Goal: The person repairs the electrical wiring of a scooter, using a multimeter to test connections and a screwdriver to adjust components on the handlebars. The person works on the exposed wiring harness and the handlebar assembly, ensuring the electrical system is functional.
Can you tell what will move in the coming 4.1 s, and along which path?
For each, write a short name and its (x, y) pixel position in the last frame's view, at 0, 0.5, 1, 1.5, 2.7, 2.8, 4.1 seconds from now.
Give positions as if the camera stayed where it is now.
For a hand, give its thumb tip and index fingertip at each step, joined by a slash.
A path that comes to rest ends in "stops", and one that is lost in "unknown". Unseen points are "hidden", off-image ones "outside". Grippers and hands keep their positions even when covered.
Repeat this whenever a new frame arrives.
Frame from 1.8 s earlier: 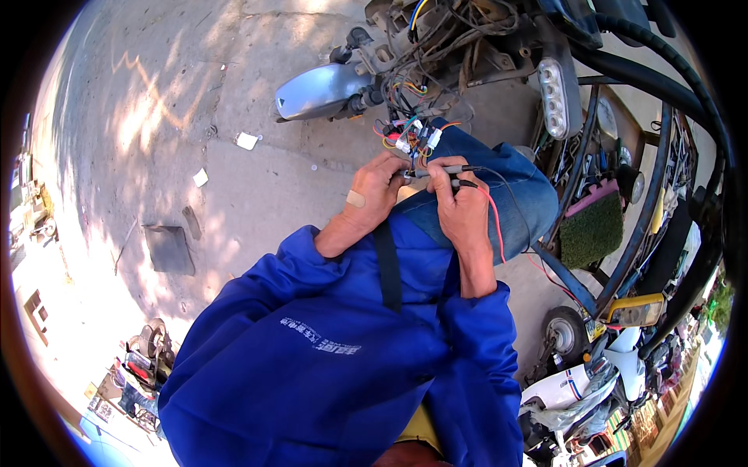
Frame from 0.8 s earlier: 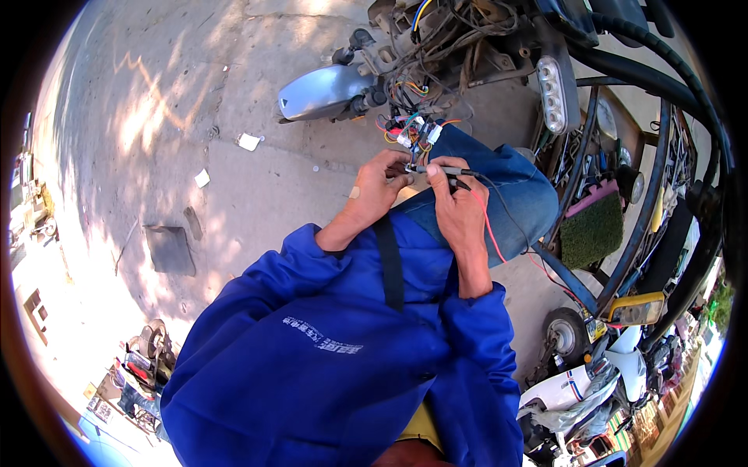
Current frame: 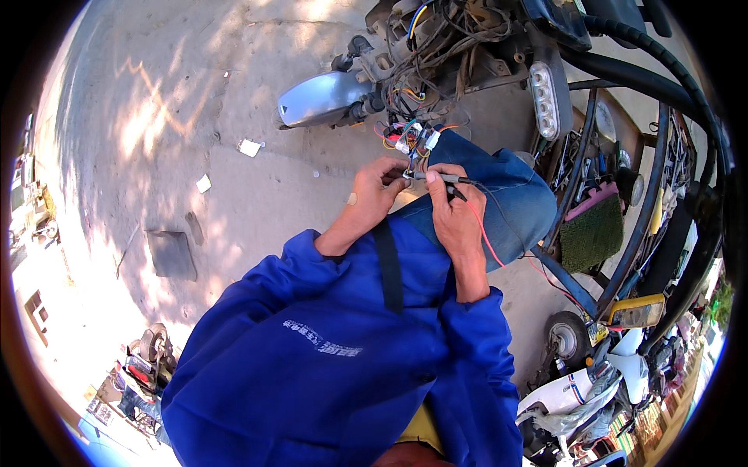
grey multimeter probe with red tip and red lead: (451, 188) (464, 186) (462, 177) (458, 186) (447, 180) (447, 180) (445, 141)
grey multimeter probe with black lead: (443, 177) (442, 173) (441, 167) (437, 173) (436, 166) (436, 165) (398, 124)
left hand: (404, 182)/(406, 166) (403, 186)/(401, 170) (405, 186)/(406, 169) (406, 181)/(406, 166) (411, 177)/(410, 163) (410, 177)/(409, 163) (396, 153)/(394, 143)
right hand: (431, 173)/(433, 176) (445, 166)/(441, 173) (441, 161)/(438, 166) (433, 169)/(433, 170) (421, 164)/(425, 165) (420, 165)/(425, 165) (416, 128)/(414, 138)

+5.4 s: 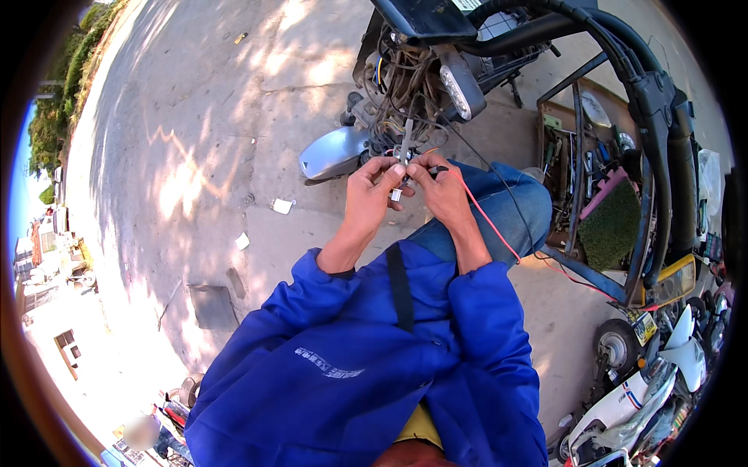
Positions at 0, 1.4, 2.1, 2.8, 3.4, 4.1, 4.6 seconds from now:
grey multimeter probe with red tip and red lead: (432, 170) (431, 205) (430, 201) (435, 205) (437, 210) (445, 209) (446, 194)
grey multimeter probe with black lead: (407, 139) (363, 129) (359, 124) (374, 126) (375, 128) (378, 129) (390, 139)
wiring bundle with white connectors: (403, 170) (392, 162) (388, 156) (404, 165) (403, 165) (404, 166) (410, 168)
left hand: (399, 166)/(401, 163) (365, 151)/(373, 150) (361, 143)/(371, 144) (380, 152)/(390, 154) (376, 151)/(386, 154) (382, 153)/(391, 156) (393, 163)/(399, 164)
right hand: (410, 169)/(412, 168) (423, 205)/(424, 188) (422, 201)/(423, 182) (428, 202)/(430, 188) (427, 203)/(426, 190) (438, 202)/(434, 191) (433, 174)/(430, 157)

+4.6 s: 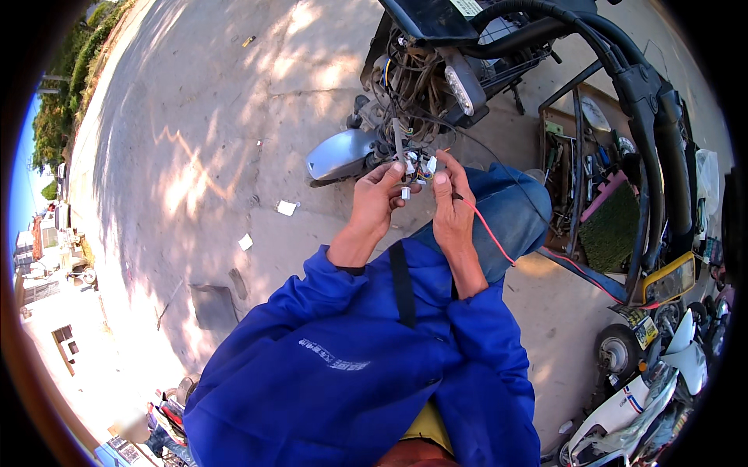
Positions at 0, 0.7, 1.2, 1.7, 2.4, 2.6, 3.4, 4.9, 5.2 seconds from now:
grey multimeter probe with red tip and red lead: (451, 193) (468, 195) (444, 212) (422, 203) (414, 199) (416, 199) (411, 197) (436, 190) (431, 189)
grey multimeter probe with black lead: (397, 140) (471, 172) (445, 204) (420, 196) (412, 193) (414, 193) (408, 191) (402, 196) (401, 196)
wiring bundle with white connectors: (416, 168) (415, 170) (414, 164) (411, 157) stops
left hand: (400, 163)/(406, 165) (409, 186)/(407, 172) (399, 166)/(399, 148) (386, 147)/(390, 137) (381, 146)/(386, 134) (380, 148)/(385, 136) (392, 157)/(391, 138) stops
right hand: (439, 173)/(436, 157) (462, 171)/(464, 165) (432, 193)/(435, 179) (413, 196)/(417, 180) (406, 188)/(410, 174) (406, 187)/(410, 172) (412, 192)/(412, 171) (426, 182)/(429, 173) (422, 182)/(425, 173)

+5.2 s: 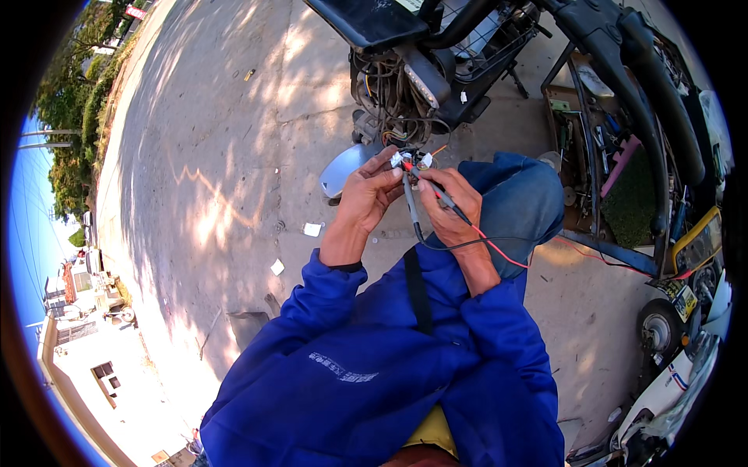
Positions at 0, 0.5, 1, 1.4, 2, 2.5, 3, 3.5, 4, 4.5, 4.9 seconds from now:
grey multimeter probe with red tip and red lead: (435, 189) (424, 186) (414, 177) (419, 181) (436, 192) (438, 194) (444, 197) (434, 178) (433, 171) (436, 171) (447, 172)
grey multimeter probe with black lead: (410, 201) (388, 188) (383, 182) (388, 188) (416, 205) (420, 208) (408, 206) (404, 207) (403, 207) (408, 204) (409, 207)
wiring bundle with white connectors: (410, 161) (396, 158) (394, 152) (396, 154) (416, 164) (420, 166) (415, 166) stops
left hand: (397, 169)/(395, 149) (383, 172)/(383, 148) (379, 168)/(378, 144) (381, 173)/(381, 147) (404, 179)/(402, 156) (409, 182)/(408, 158) (396, 178)/(397, 156) stops
right hand: (424, 183)/(426, 174) (417, 185)/(420, 174) (410, 179)/(411, 169) (412, 183)/(413, 174) (426, 184)/(427, 178) (429, 188)/(431, 181) (433, 190)/(435, 181) (422, 184)/(421, 165) (420, 175)/(421, 159) (421, 170)/(421, 159) (432, 172)/(431, 158)

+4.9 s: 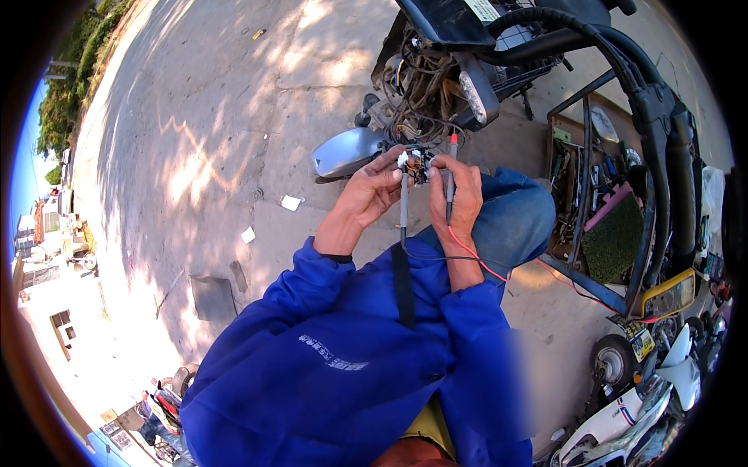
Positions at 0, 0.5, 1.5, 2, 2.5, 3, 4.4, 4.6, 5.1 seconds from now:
grey multimeter probe with red tip and red lead: (451, 177) (430, 186) (452, 194) (464, 185) (462, 180) (462, 221) (448, 186) (453, 182) (428, 191)
grey multimeter probe with black lead: (403, 203) (400, 211) (432, 211) (460, 188) (459, 185) (457, 193) (443, 164) (451, 165) (442, 169)
left hand: (397, 173)/(402, 149) (396, 186)/(399, 155) (420, 175)/(414, 151) (419, 175)/(414, 149) (428, 167)/(412, 145) (426, 165)/(410, 144) (417, 159)/(407, 142) (416, 167)/(407, 141) (401, 162)/(400, 139)
right hand: (435, 174)/(439, 160) (423, 183)/(419, 170) (432, 202)/(435, 178) (439, 181)/(445, 171) (434, 176)/(442, 167) (453, 213)/(454, 194) (441, 193)/(447, 184) (444, 185)/(451, 175) (422, 196)/(425, 184)

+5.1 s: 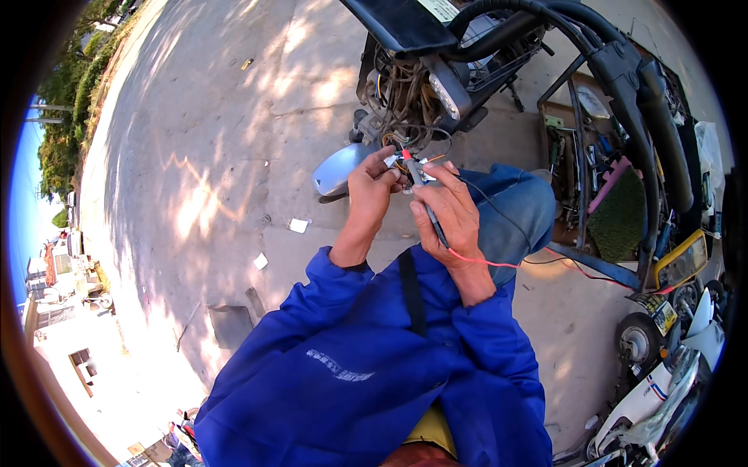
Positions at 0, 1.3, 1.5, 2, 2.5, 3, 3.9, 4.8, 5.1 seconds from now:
grey multimeter probe with red tip and red lead: (422, 194) (445, 175) (464, 201) (443, 191) (445, 194) (444, 188) (426, 179) (422, 178) (441, 180)
grey multimeter probe with black lead: (432, 170) (451, 161) (427, 146) (419, 148) (417, 151) (417, 153) (407, 158) (403, 155) (422, 148)
left hand: (396, 170)/(392, 149) (408, 166)/(418, 155) (407, 158)/(414, 156) (405, 156)/(409, 158) (403, 160)/(410, 161) (404, 162)/(410, 162) (392, 164)/(399, 166) (384, 164)/(390, 166) (400, 160)/(405, 160)
right hand: (417, 199)/(418, 188) (441, 185)/(445, 172) (460, 203)/(459, 193) (441, 190)/(441, 183) (440, 193)/(439, 187) (440, 187)/(439, 182) (416, 179)/(421, 175) (411, 179)/(417, 174) (434, 178)/(436, 174)

